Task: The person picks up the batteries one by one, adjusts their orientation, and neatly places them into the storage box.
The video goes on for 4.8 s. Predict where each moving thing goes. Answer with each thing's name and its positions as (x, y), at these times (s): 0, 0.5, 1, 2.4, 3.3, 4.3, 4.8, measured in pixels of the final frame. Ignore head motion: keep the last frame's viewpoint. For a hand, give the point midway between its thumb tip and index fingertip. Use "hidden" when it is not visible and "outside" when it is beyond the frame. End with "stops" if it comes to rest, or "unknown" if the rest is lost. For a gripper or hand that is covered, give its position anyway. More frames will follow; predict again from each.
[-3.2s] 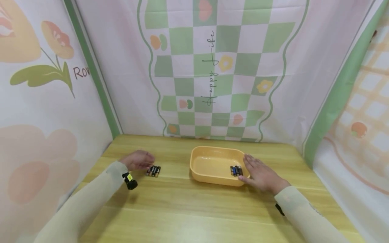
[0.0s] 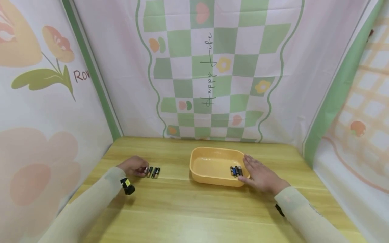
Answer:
red battery: (146, 169) (148, 166) (152, 162) (173, 154) (190, 154) (203, 155) (207, 155)
left hand: (156, 166) (158, 163) (163, 159) (182, 151) (201, 150) (213, 151) (218, 151)

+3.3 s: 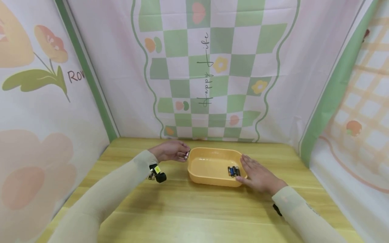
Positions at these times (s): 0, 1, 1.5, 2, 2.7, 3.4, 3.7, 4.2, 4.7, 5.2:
red battery: (187, 155) (200, 155) (205, 155) (210, 156) (215, 159) (220, 163) (222, 165) (223, 167) (224, 169) (224, 170)
left hand: (198, 150) (211, 151) (215, 151) (220, 152) (225, 154) (231, 158) (232, 162) (234, 164) (235, 167) (234, 168)

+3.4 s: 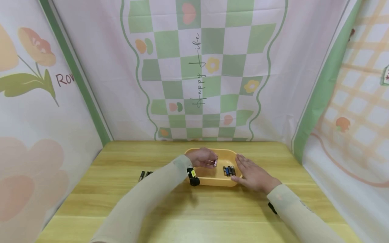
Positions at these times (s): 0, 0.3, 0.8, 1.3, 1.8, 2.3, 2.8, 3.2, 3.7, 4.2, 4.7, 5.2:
red battery: (215, 163) (216, 165) (218, 167) (219, 168) (219, 170) stops
left hand: (225, 158) (227, 162) (229, 164) (230, 166) (229, 168) (231, 167) (231, 169) (231, 170) (231, 169) (230, 169) (225, 164) (218, 162)

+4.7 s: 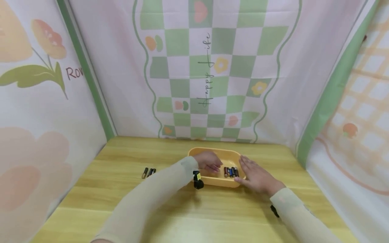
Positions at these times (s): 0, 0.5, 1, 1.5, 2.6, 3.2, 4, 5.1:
left hand: (229, 165) (222, 162) (214, 160) (204, 162) (179, 156) (165, 156) (153, 164) (153, 169)

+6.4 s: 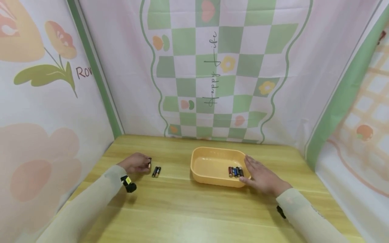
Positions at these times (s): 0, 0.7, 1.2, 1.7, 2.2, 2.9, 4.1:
black and gold battery: (150, 163) (152, 159) (153, 153) (155, 152) (161, 150) (169, 149) (187, 151)
left hand: (159, 161) (161, 157) (161, 151) (163, 150) (169, 148) (177, 146) (196, 148)

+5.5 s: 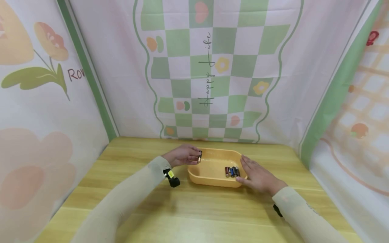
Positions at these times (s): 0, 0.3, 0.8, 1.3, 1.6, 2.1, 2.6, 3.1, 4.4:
black and gold battery: (200, 156) (204, 157) (208, 158) (211, 157) (213, 159) (219, 162) (220, 165) (222, 167) (225, 172)
left hand: (209, 153) (213, 154) (217, 155) (220, 155) (223, 156) (228, 159) (230, 163) (232, 166) (233, 170)

